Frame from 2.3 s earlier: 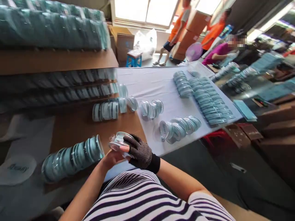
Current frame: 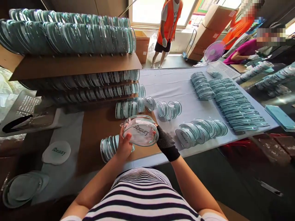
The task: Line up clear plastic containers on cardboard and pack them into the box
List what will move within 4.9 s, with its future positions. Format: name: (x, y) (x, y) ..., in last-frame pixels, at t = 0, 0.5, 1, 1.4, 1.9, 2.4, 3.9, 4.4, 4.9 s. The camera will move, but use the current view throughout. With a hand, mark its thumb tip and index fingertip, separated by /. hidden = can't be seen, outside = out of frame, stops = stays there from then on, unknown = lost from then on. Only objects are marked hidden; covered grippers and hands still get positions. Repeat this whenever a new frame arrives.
clear oval container with teal rims: (140, 130) (153, 144) (142, 137) (162, 142) (178, 136) (176, 140) hidden hidden hidden
clear oval container with teal rims: hidden hidden hidden hidden (130, 141) (133, 136) (132, 137) hidden hidden
right hand: (153, 131)/(150, 125) (169, 147)/(150, 144) (149, 145)/(148, 142) (163, 149)/(170, 135) (174, 140)/(178, 133) (137, 135)/(136, 129) (141, 139)/(141, 125) unknown

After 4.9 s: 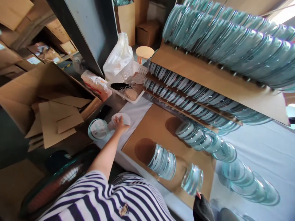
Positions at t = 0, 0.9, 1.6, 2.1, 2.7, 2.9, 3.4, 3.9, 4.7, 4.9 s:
clear oval container with teal rims: hidden (188, 175) (185, 174) (185, 174) (185, 174) (185, 174) (185, 174) (184, 173) (193, 187) (196, 193)
white oval Beauty label: (121, 120) (121, 120) (121, 120) (121, 120) (121, 120) (121, 120) (121, 121) (120, 117) (200, 215) (194, 200)
left hand: (129, 126)/(121, 116) (127, 125)/(119, 116) (125, 124)/(115, 114) (125, 126)/(125, 117) (124, 125)/(112, 118) (127, 121)/(115, 114) (126, 120)/(119, 113) (118, 110)/(117, 108) (181, 176)/(196, 181) (189, 188)/(192, 180)

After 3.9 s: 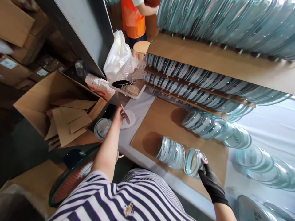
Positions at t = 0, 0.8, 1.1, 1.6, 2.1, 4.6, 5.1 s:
clear oval container with teal rims: (195, 163) (200, 171) (202, 177) (202, 179) (200, 179) hidden hidden
white oval Beauty label: (125, 114) (216, 204) (208, 190) (203, 179) hidden hidden hidden
clear oval container with teal rims: hidden hidden hidden hidden hidden (212, 209) (224, 192)
left hand: (122, 107)/(122, 105) (192, 167)/(208, 171) (201, 178)/(204, 170) (200, 179)/(200, 169) (201, 180)/(200, 169) (216, 209)/(210, 202) (230, 209)/(231, 194)
right hand: (200, 169)/(201, 159) outside/(222, 217) (215, 210)/(210, 203) (208, 197)/(205, 196) (201, 192)/(196, 188) outside/(256, 215) outside/(263, 215)

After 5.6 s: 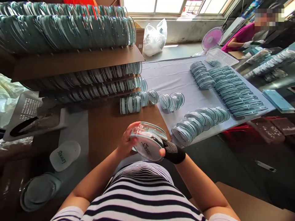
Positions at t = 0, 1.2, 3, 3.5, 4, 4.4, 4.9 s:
clear oval container with teal rims: (148, 141) (176, 139) (176, 139) hidden hidden hidden hidden
clear oval container with teal rims: hidden (139, 141) (148, 147) (169, 141) (169, 140) stops
left hand: (137, 141)/(139, 125) (136, 138)/(133, 135) (141, 151)/(143, 141) (162, 142)/(165, 131) (177, 147)/(173, 136) (177, 147)/(178, 137) (176, 145)/(173, 136)
right hand: (160, 154)/(144, 143) (161, 140)/(162, 134) unknown

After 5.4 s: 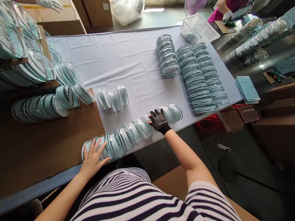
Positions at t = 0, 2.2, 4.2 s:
long row of clear containers: (134, 132) outside outside
row of clear containers: (52, 103) (57, 100) (0, 128)
small bunch of clear containers: (112, 98) (112, 98) (75, 113)
left hand: (107, 155)/(106, 143) (31, 103)/(35, 102) (46, 129)/(43, 118)

